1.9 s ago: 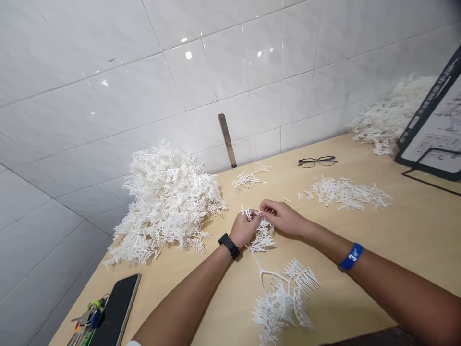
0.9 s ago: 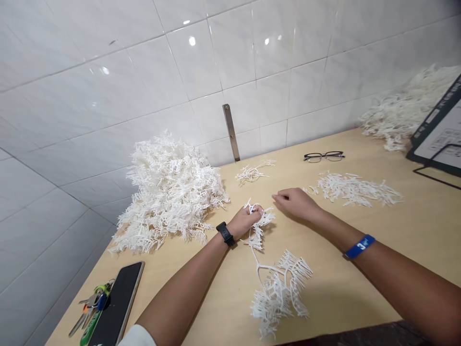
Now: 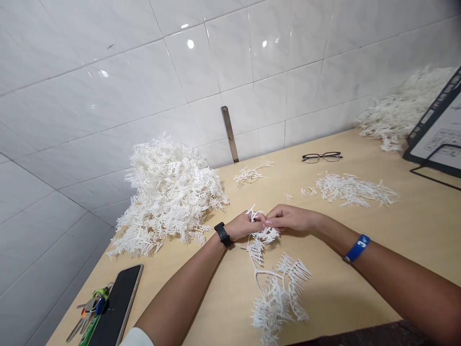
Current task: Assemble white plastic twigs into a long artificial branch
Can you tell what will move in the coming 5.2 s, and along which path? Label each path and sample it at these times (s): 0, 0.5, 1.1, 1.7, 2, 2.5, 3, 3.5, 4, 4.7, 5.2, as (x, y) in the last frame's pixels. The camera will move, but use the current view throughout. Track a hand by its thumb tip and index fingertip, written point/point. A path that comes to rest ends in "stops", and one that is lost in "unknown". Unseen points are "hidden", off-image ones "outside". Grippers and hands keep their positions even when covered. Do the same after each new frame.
white plastic branch: (272, 275) (273, 275) (273, 275) (273, 275) (273, 275) (273, 274) (275, 273) (273, 272) (273, 282) (274, 280) (272, 284)
left hand: (269, 228)/(263, 229) (267, 220)/(264, 221) (271, 221)/(266, 225) (265, 221)/(264, 223) (267, 221)/(265, 224) (265, 216)/(261, 218) (262, 205)/(260, 214) (264, 206)/(260, 214) (272, 217)/(267, 226) (274, 219)/(267, 226) (273, 228)/(265, 232)
right hand: (266, 224)/(281, 230) (281, 196)/(293, 203) (267, 221)/(279, 226) (277, 195)/(294, 202) (267, 221)/(282, 224) (262, 205)/(277, 210) (263, 200)/(276, 208) (257, 204)/(267, 214) (287, 189)/(294, 197) (266, 215)/(275, 223) (286, 185)/(297, 191)

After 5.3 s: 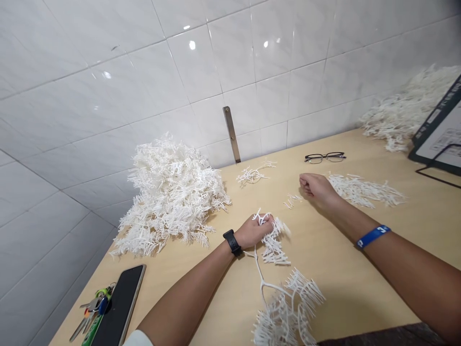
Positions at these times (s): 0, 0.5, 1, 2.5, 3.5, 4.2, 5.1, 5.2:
white plastic branch: (277, 287) (276, 279) (277, 277) (275, 278) (272, 276) (271, 277) stops
left hand: (276, 225)/(269, 231) (267, 211)/(263, 216) (266, 206)/(262, 212) (270, 211)/(267, 217) (270, 212)/(268, 220) (265, 219)/(260, 223) (271, 219)/(260, 223) (271, 218)/(260, 223)
right hand: (296, 179)/(307, 185) (285, 190)/(282, 189) (291, 193)/(288, 197) (265, 204)/(269, 212) (262, 209)/(271, 220) (267, 211)/(274, 221) (262, 216)/(274, 224) (263, 216)/(277, 224)

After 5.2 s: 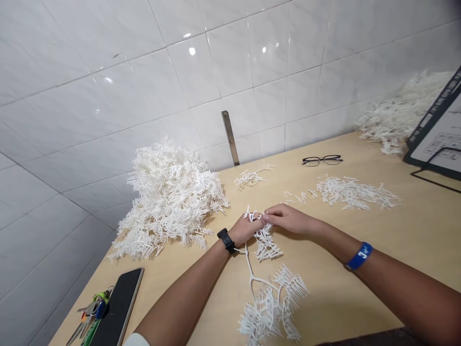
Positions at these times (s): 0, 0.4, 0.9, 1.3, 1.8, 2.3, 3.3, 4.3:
left hand: (269, 221)/(258, 226) (266, 225)/(263, 230) (262, 216)/(256, 221) (269, 222)/(262, 226) (266, 225)/(260, 227) (263, 214)/(256, 220) (272, 220)/(263, 227) (245, 209)/(239, 217)
right hand: (261, 218)/(274, 226) (262, 219)/(277, 227) (272, 198)/(291, 206) (262, 218)/(274, 228) (265, 217)/(276, 228) (271, 201)/(291, 206) (276, 196)/(293, 205) (268, 223)/(275, 235)

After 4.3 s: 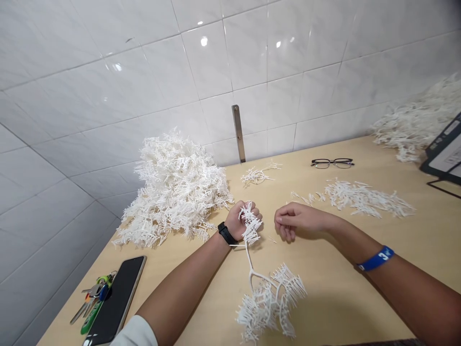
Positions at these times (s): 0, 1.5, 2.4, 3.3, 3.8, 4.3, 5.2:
left hand: (251, 206)/(244, 214) (277, 215)/(269, 224) (274, 215)/(269, 222) (272, 210)/(264, 217) (275, 218)/(266, 225) (268, 208)/(262, 214) (266, 207)/(261, 217)
right hand: (274, 222)/(280, 234) (269, 216)/(279, 225) (268, 216)/(281, 226) (275, 202)/(295, 211) (271, 224)/(284, 233) (274, 205)/(293, 215) (271, 223)/(272, 222)

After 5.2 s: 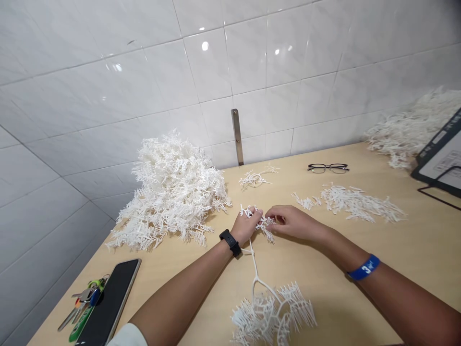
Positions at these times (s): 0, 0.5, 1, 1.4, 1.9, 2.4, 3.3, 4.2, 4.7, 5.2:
left hand: (264, 211)/(259, 220) (262, 208)/(255, 217) (271, 216)/(266, 226) (273, 218)/(263, 228) (265, 224)/(264, 228) (267, 224)/(263, 232) (268, 227)/(263, 227) (275, 230)/(270, 230) (273, 241)/(268, 241) (271, 227)/(265, 230)
right hand: (268, 226)/(269, 226) (267, 218)/(266, 223) (269, 213)/(268, 220) (268, 211)/(263, 216) (262, 225)/(265, 219) (270, 222)/(277, 229) (272, 208)/(291, 215) (265, 222)/(281, 230) (273, 205)/(285, 216) (277, 207)/(293, 213)

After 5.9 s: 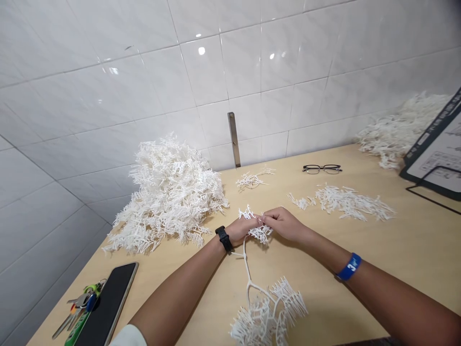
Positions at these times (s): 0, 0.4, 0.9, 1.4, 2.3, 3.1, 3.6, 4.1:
left hand: (266, 225)/(264, 227) (263, 221)/(257, 225) (260, 220)/(256, 224) (258, 218)/(256, 222) (267, 225)/(260, 231) (264, 216)/(255, 225) (269, 223)/(260, 234) (266, 223)/(260, 228)
right hand: (258, 219)/(274, 226) (274, 207)/(289, 213) (265, 234)/(267, 225) (270, 225)/(259, 222) (264, 215)/(272, 227) (269, 211)/(263, 213) (265, 211)/(273, 222) (270, 204)/(283, 214)

